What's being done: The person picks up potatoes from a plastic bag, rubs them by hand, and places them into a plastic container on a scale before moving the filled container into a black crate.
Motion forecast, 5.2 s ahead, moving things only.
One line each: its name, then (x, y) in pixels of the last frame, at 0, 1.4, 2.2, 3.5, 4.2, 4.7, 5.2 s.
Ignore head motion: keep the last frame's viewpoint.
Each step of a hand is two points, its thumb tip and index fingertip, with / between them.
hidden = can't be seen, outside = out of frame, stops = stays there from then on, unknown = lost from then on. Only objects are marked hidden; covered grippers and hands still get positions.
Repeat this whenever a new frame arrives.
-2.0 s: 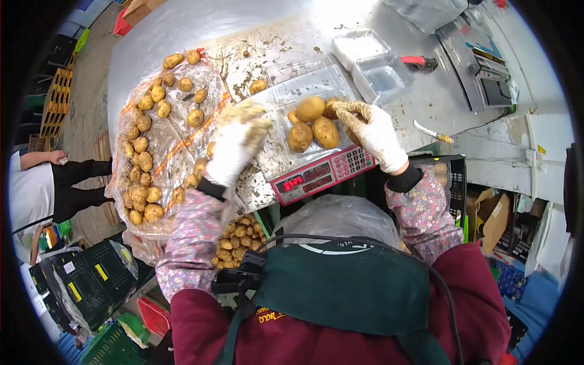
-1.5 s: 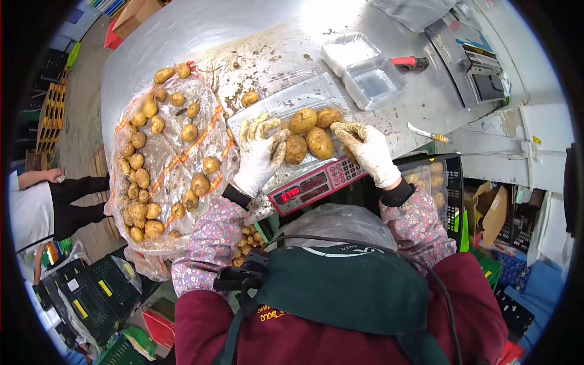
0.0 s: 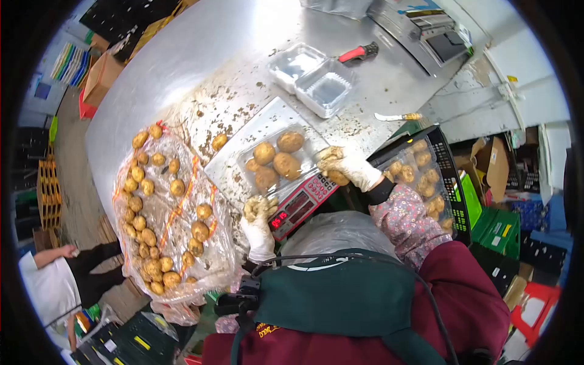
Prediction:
clear plastic bag with orange stripes: (172, 219) (172, 219) (172, 219) (179, 206) (169, 233) (176, 219) (181, 217)
clear plastic clamshell container: (276, 162) (421, 231) hidden hidden hidden hidden hidden
clear plastic clamshell container: (313, 82) (324, 80) (265, 143) hidden (253, 152) stops
small round potato: (338, 177) (416, 236) (279, 160) hidden (284, 157) stops
long brown potato: (140, 140) (140, 140) (140, 140) (136, 147) (158, 174) (146, 134) (146, 99)
round blemished potato: hidden hidden hidden hidden hidden (141, 181) (131, 191)
left hand: (264, 201)/(259, 197) (333, 94)/(325, 97) (286, 203)/(276, 187) (124, 201)/(121, 202) (98, 234)/(101, 231) (93, 210)/(90, 203) (153, 180)/(145, 180)
right hand: (322, 165)/(320, 162) (417, 218)/(411, 223) (267, 162)/(268, 152) (137, 154)/(138, 138) (164, 184)/(157, 171) (147, 143)/(153, 132) (137, 87)/(141, 100)

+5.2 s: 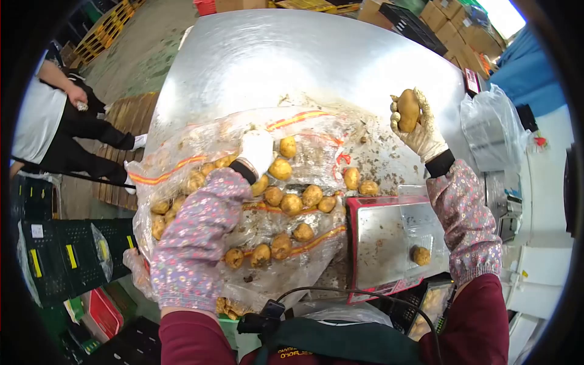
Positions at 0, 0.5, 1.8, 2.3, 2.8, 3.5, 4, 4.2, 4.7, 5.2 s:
clear plastic bag with orange stripes: (251, 205) (251, 205) (251, 205) (251, 205) (251, 205) (249, 201) (239, 199) stops
long brown potato: (408, 109) (402, 170) (360, 296) (422, 264) (419, 264) stops
round blemished potato: (241, 135) (220, 134) (297, 251) (209, 334) hidden hidden hidden hidden hidden hidden
large yellow potato: (245, 161) (245, 161) (245, 161) (245, 161) (245, 161) (245, 161) (224, 159) (224, 157) (243, 270) (308, 308)
round yellow potato: hidden hidden hidden (280, 169) (280, 169) (280, 169) (293, 172) (294, 187) (310, 237) (407, 272)
left hand: (276, 152)/(263, 141) (213, 118)/(224, 118) (324, 277)/(281, 234) (200, 338)/(198, 324) (254, 246)/(255, 232) (168, 106)/(163, 88) (245, 181)/(231, 155) (247, 182)/(231, 157) (225, 261)/(245, 237) (293, 305)/(312, 270)
right hand: (415, 92)/(394, 97) (397, 135)/(380, 141) (326, 291)/(368, 228) (426, 248)/(421, 246) (361, 226)/(355, 217) (310, 120)/(309, 116) (283, 171)/(284, 161) (288, 169)/(278, 172) (334, 209)/(302, 217) (428, 256)/(402, 265)

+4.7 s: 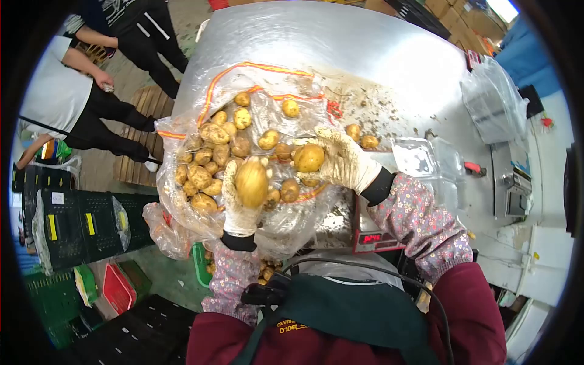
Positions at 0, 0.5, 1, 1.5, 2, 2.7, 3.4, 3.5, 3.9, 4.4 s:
clear plastic clamshell container: (413, 169) (413, 169) (413, 169) (413, 169) (413, 169) (398, 194) (397, 194) (395, 193) (395, 187) (420, 271)
small round potato: (425, 201) (425, 201) (425, 201) (425, 201) hidden hidden (418, 211) (418, 210) (423, 209) hidden
long brown potato: (415, 210) (415, 210) (415, 210) (415, 210) (415, 210) (415, 210) (413, 210) (413, 208) (420, 205) (439, 277)
large yellow potato: (252, 182) (305, 211) (430, 206) (462, 203) (462, 203) (462, 203) (456, 209) (456, 208) (461, 218) (452, 298)
round yellow potato: (308, 158) (397, 190) (446, 224) (450, 224) (436, 190) (430, 196) (426, 194) (426, 194) (435, 195) hidden
left hand: (237, 172)/(256, 158) (290, 206)/(309, 182) (426, 183)/(426, 182) (381, 157)/(378, 138) (370, 181)/(368, 164) (427, 214)/(437, 182) (404, 218)/(401, 208) (403, 218)/(401, 212) (414, 211)/(413, 206) (472, 246)/(473, 236)
right hand: (325, 128)/(301, 138) (414, 172)/(389, 176) (438, 227)/(447, 215) (445, 226)/(452, 216) (431, 197)/(445, 182) (437, 210)/(444, 193) (445, 231)/(442, 225) (444, 229)/(441, 225) (442, 235)/(440, 233) (449, 294)/(447, 283)

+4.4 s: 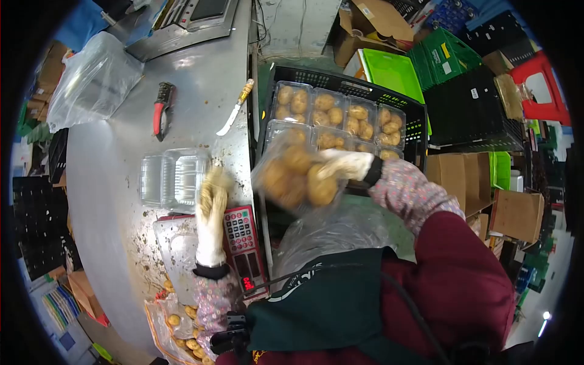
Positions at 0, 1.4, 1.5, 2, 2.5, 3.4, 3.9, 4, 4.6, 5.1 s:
large golden potato: (199, 335) (199, 335) (199, 335) (195, 342) outside outside outside outside (208, 344) (217, 345)
small oval potato: (171, 286) (171, 286) (171, 286) hidden hidden (163, 339) (174, 333) (178, 332) (196, 280) (201, 281)
oval yellow potato with dirt spots: (192, 345) (192, 345) (192, 345) (192, 345) (194, 346) (158, 328) (163, 319) (165, 316) (179, 265) (213, 289)
oval brown potato: (180, 343) (180, 343) (180, 343) (180, 343) (180, 343) (177, 342) (189, 362) (191, 364) (183, 341) (192, 345)
left hand: (219, 194)/(210, 177) (227, 320)/(216, 320) (217, 340)/(213, 339) (194, 341)/(191, 340) outside (178, 337)/(177, 342) outside/(187, 354) outside/(187, 357) (190, 352)/(182, 334) (199, 353)/(192, 337)
right hand: (321, 171)/(305, 166) (153, 277)/(145, 278) (150, 298)/(146, 298) (167, 298)/(161, 289) (193, 350)/(191, 350) (143, 341)/(163, 345) (147, 335)/(169, 343) (150, 332)/(170, 343) (157, 283)/(172, 294) (199, 318)/(176, 318)

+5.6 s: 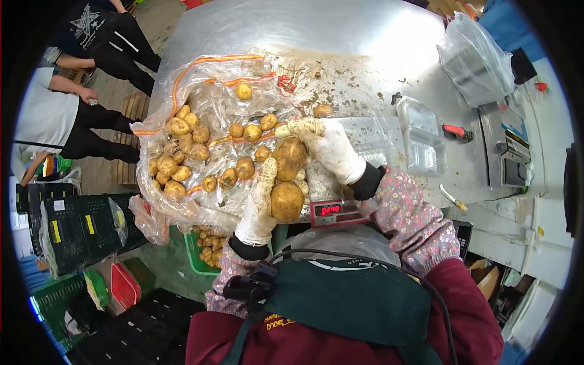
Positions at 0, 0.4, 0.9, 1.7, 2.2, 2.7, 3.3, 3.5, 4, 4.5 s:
large golden potato: (287, 202) (292, 161) (386, 149) (351, 164) (351, 163) (379, 155) (356, 167) (351, 166) (366, 152) (359, 157)
oval brown potato: (289, 158) (360, 130) (405, 187) (379, 147) hidden hidden (379, 156) stops
left hand: (265, 163)/(290, 157) (285, 148)/(305, 142) (346, 148)/(347, 141) (244, 182)/(228, 166) (317, 185)/(316, 165) (319, 183)/(318, 163) (344, 149)/(350, 153) (354, 157)/(355, 158) (286, 152)/(280, 136) (220, 198)/(202, 185)
right hand: (289, 144)/(281, 135) (367, 117)/(348, 116) (400, 168)/(389, 141) (369, 168)/(360, 157) (365, 173)/(363, 153) (408, 149)/(397, 149) (379, 160)/(366, 159) (378, 158)/(364, 158) (378, 160)/(373, 150) (420, 166)/(419, 158)

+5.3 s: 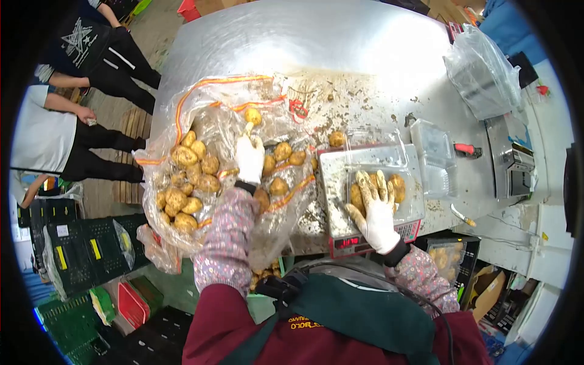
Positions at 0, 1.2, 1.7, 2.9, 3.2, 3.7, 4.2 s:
clear plastic clamshell container: (377, 185) (377, 185) (373, 193) (383, 189) (409, 229) (434, 330) (408, 335)
large golden potato: (381, 194) (381, 194) hidden (382, 185) (414, 224) hidden hidden
small oval potato: (404, 226) (404, 226) hidden (402, 212) (423, 256) hidden hidden
oval yellow potato with dirt spots: (358, 198) (358, 198) hidden (335, 187) (364, 202) hidden hidden
small yellow potato: (253, 116) (377, 193) (327, 173) (312, 156) (352, 164) hidden hidden
left hand: (259, 138)/(250, 132) (354, 185)/(356, 177) (359, 204)/(354, 192) (354, 217)/(352, 212) (395, 213)/(396, 197) (455, 216)/(457, 209) (455, 234)/(455, 230)
right hand: (350, 206)/(363, 178) (399, 214)/(417, 190) (365, 194)/(371, 172) (408, 220)/(406, 214) (433, 247)/(433, 230) (434, 336)/(434, 332) (411, 351)/(409, 353)

